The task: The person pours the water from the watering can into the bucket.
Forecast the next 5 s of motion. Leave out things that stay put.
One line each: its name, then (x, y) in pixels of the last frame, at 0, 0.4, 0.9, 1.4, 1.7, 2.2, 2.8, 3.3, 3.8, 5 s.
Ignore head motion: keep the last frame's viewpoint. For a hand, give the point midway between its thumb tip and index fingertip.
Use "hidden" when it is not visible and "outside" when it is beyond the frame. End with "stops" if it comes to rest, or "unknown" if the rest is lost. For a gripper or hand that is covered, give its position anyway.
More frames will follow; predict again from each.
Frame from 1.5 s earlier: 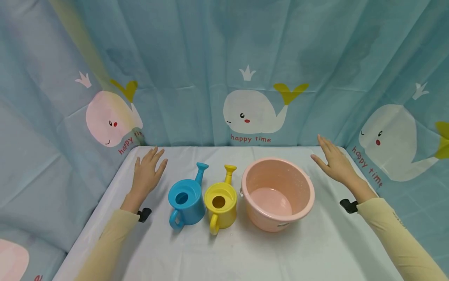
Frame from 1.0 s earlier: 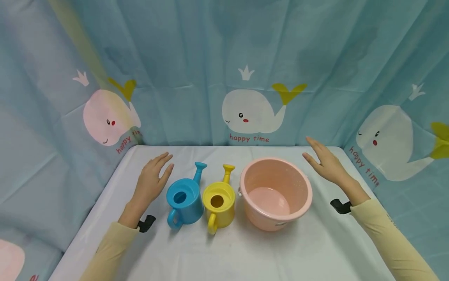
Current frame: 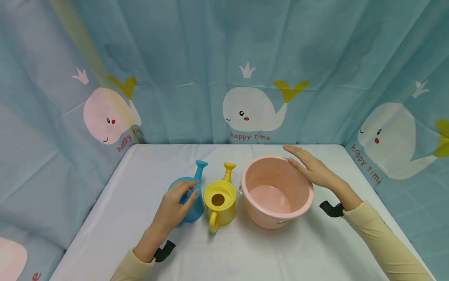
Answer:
left hand: (193, 189) (202, 200) (206, 215) (210, 224) (212, 225) (212, 219) (208, 216) (204, 213) (203, 211) (196, 207)
right hand: (284, 155) (278, 161) stops

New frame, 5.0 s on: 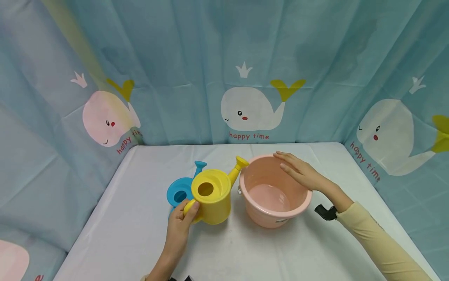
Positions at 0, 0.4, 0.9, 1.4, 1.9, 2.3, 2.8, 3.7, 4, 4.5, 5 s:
yellow watering can: (213, 197) (213, 199) (216, 201) (218, 201) (221, 196) (222, 195) (223, 194) (223, 192) stops
left hand: (194, 207) (192, 209) (193, 210) (194, 209) (197, 203) (198, 200) (199, 199) (200, 195) stops

